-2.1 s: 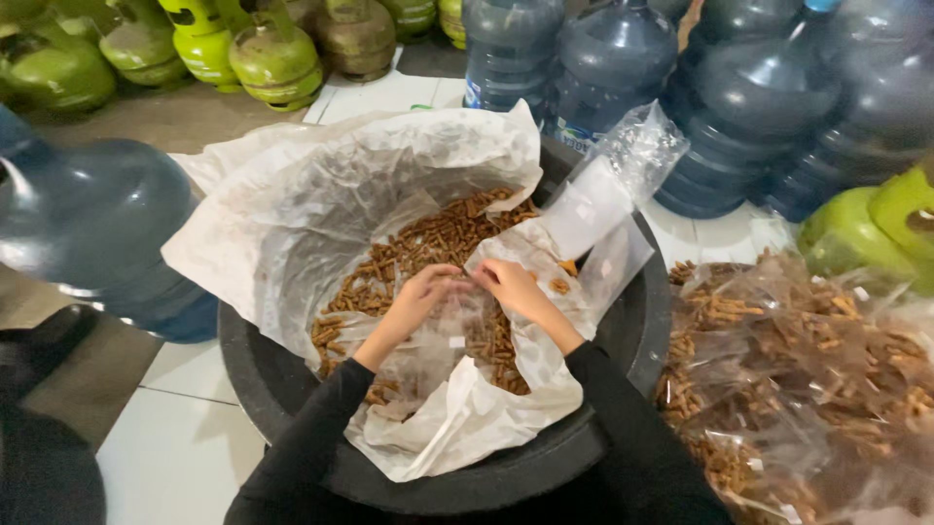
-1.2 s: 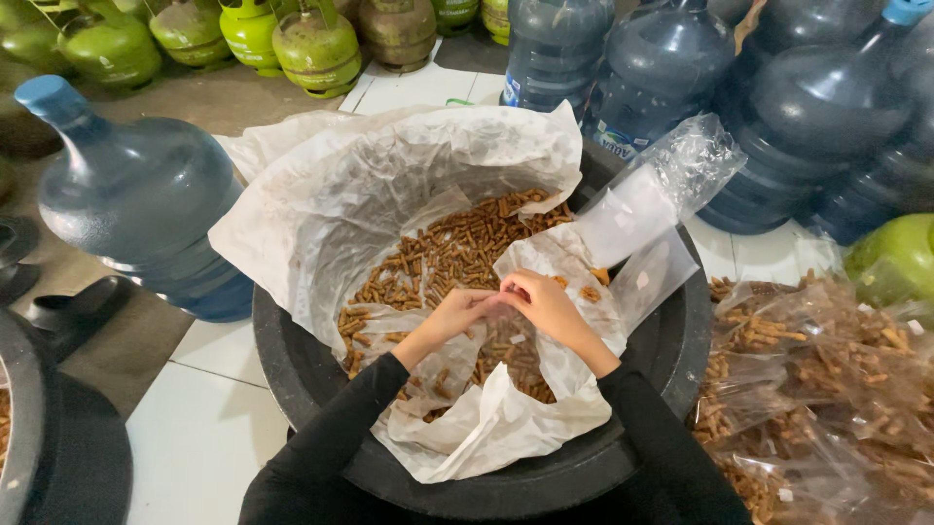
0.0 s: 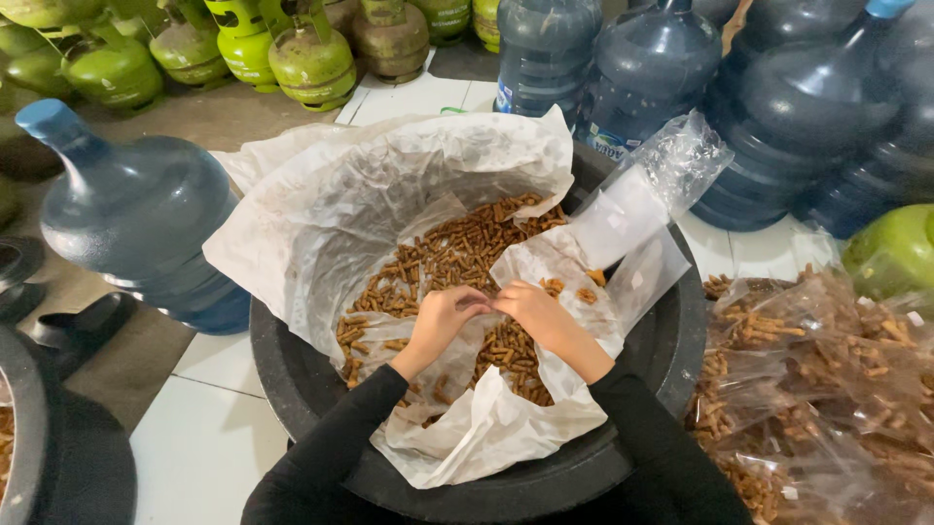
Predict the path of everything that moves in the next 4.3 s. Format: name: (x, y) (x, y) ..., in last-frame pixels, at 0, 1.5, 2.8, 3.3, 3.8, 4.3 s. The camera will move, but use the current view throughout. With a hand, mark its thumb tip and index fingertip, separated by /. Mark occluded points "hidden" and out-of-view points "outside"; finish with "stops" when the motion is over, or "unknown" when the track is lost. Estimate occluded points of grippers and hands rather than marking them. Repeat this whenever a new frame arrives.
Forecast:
clear plastic bag: (479, 330) (535, 360) (460, 321) (419, 296) (426, 308) (439, 304)
left hand: (485, 308)/(482, 299) (547, 397)/(578, 344) (464, 351)/(432, 310) (450, 335)/(407, 286) (460, 352)/(407, 292) (469, 351)/(406, 289)
right hand: (506, 315)/(492, 308) (534, 383)/(524, 363) (558, 323)/(547, 322) (512, 467)/(491, 413) (502, 470)/(480, 425) outside/(452, 472)

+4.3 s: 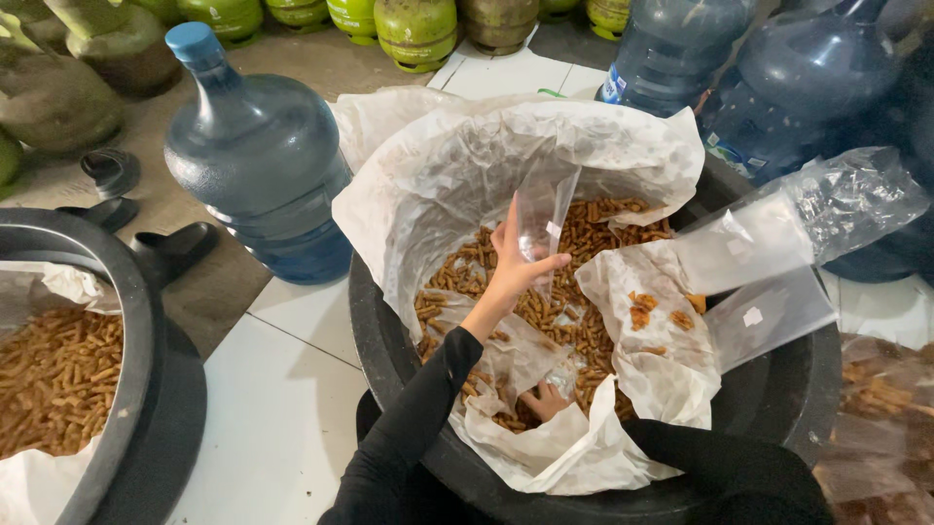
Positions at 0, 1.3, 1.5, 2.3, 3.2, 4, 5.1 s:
clear plastic bag: (544, 209) (578, 237) (580, 237) (590, 256) (638, 271) (624, 295) (549, 233)
handful of brown snack sticks: hidden hidden hidden (631, 329) (684, 263) (661, 279) (548, 265)
left hand: (567, 258)/(513, 191) (592, 287)/(551, 208) (593, 290)/(549, 209) (593, 302)/(557, 232) (639, 318)/(606, 243) (647, 315)/(616, 249) (584, 259)/(529, 235)
right hand: (502, 440)/(507, 391) (551, 473)/(537, 440) (561, 480)/(544, 452) (632, 340)/(619, 329) (672, 284)/(658, 263) (660, 296)/(645, 298) (650, 339)/(653, 313)

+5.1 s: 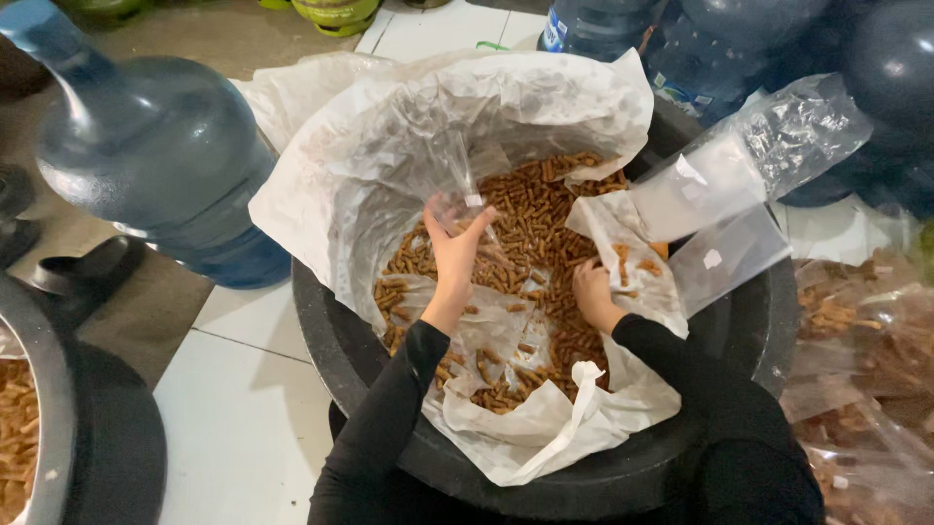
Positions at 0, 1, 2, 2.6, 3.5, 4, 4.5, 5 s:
clear plastic bag: (454, 187) (455, 186) (473, 199) (494, 195) (516, 200) (520, 213) (477, 178) (456, 174)
handful of brown snack sticks: (458, 222) (462, 223) (479, 231) hidden hidden hidden hidden hidden
handful of brown snack sticks: hidden hidden (562, 294) (572, 260) (537, 150) (533, 175) (473, 202) (462, 200)
left hand: (490, 210)/(437, 191) (491, 219)/(437, 186) (509, 233)/(449, 194) (518, 243)/(454, 186) (529, 237)/(490, 201) (539, 248)/(495, 203) (505, 217)/(461, 174) (493, 213)/(457, 158)
right hand: (582, 283)/(583, 256) (562, 267)/(567, 250) (562, 320)/(538, 278) (549, 268)/(539, 257) (510, 185)/(517, 158) (516, 197)/(520, 182) (542, 137)/(537, 126) (514, 382)/(501, 346)

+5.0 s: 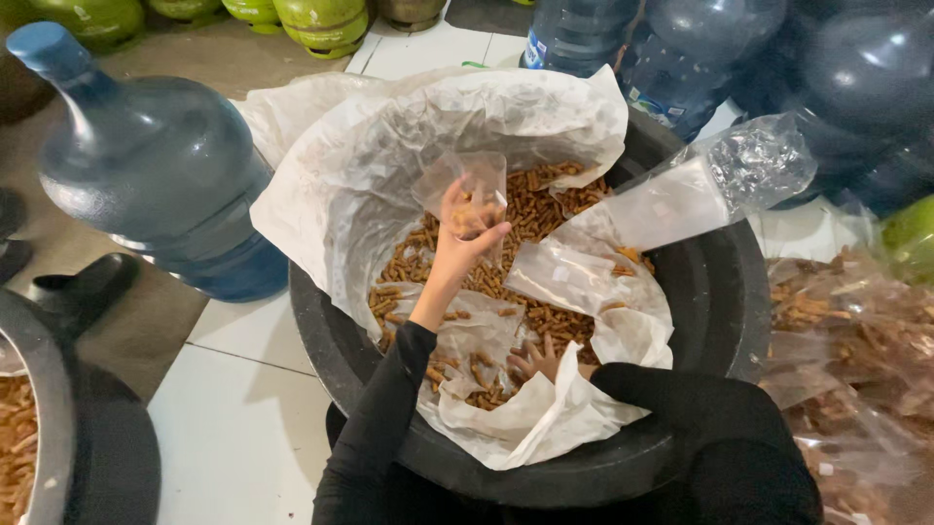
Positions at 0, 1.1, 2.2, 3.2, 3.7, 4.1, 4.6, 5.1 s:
clear plastic bag: (467, 194) (492, 203) (525, 218) outside outside outside outside outside
flat stack of clear plastic bags: (563, 274) (563, 274) (563, 274) (563, 274) (563, 274) (563, 274) (563, 274) (580, 283)
handful of brown snack sticks: hidden (527, 302) (528, 213) hidden hidden hidden hidden hidden
left hand: (503, 230)/(467, 179) (515, 247)/(474, 190) (507, 233)/(504, 222) (616, 315)/(618, 302) (614, 324)/(607, 314) (614, 336)/(603, 327) (623, 345)/(617, 317) (651, 290)/(647, 305)
right hand: (523, 395)/(508, 359) (521, 327)/(517, 321) (562, 198)/(534, 183) outside outside outside outside outside

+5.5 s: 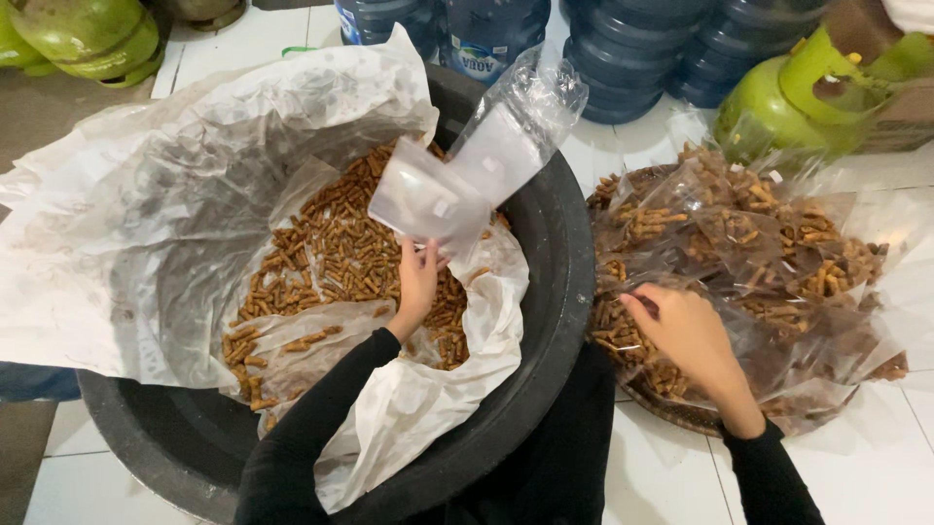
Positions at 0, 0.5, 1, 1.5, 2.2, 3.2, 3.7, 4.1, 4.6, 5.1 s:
clear plastic bag: hidden hidden hidden hidden (544, 248) (361, 293) (358, 297) (361, 303) (370, 305) (360, 301)
flat stack of clear plastic bags: (429, 200) (530, 222) (546, 209) (549, 241) (556, 229) stops
left hand: (434, 237)/(430, 232) (517, 275)/(504, 269) (542, 270)/(534, 263) (550, 303)/(535, 295) (525, 311)/(509, 272) (300, 267)/(315, 262) (300, 271)/(309, 265) (306, 272)/(321, 265) (302, 277)/(330, 271) (299, 267)/(315, 263)
right hand: (626, 299)/(637, 299) (574, 281)/(589, 285) (586, 285)/(595, 289) (597, 285)/(605, 286) (536, 275)/(547, 278) (336, 252)/(349, 253) (334, 259)/(347, 256) (339, 259)/(351, 256) (341, 258)/(352, 249) (342, 262)/(355, 256)

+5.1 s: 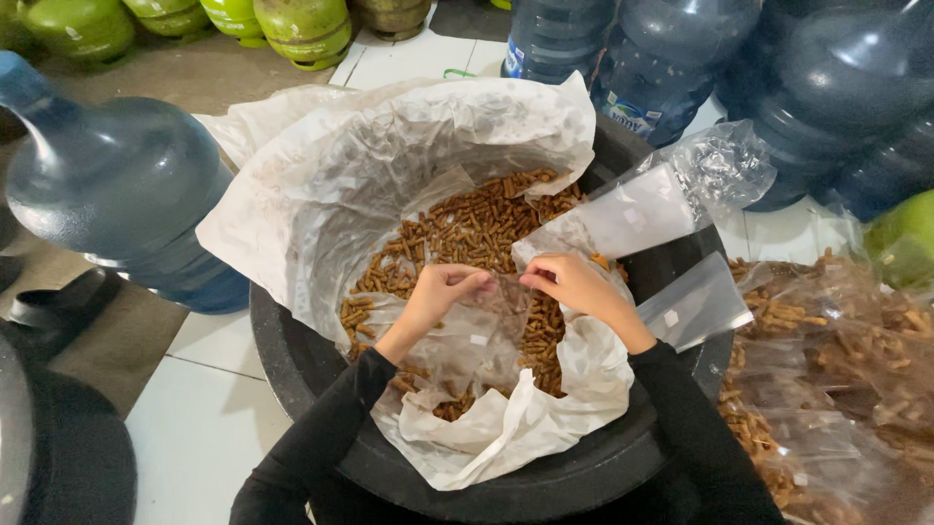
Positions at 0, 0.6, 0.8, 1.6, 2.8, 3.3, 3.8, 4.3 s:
clear plastic bag: (490, 316) (496, 318) (515, 314) (499, 313) (535, 305) (513, 279) (447, 204) (455, 211)
left hand: (481, 275)/(490, 274) (482, 282)/(485, 278) (491, 282)/(508, 276) (498, 287)/(487, 275) (497, 330)/(535, 270) (491, 301)/(488, 244) (443, 251)/(402, 196) (443, 255)/(409, 199)
right hand: (522, 282)/(530, 279) (520, 278)/(530, 278) (527, 265)/(536, 267) (526, 299)/(517, 291) (499, 315)/(486, 267) (494, 301)/(489, 257) (505, 314)/(485, 280) (519, 357)/(470, 299)

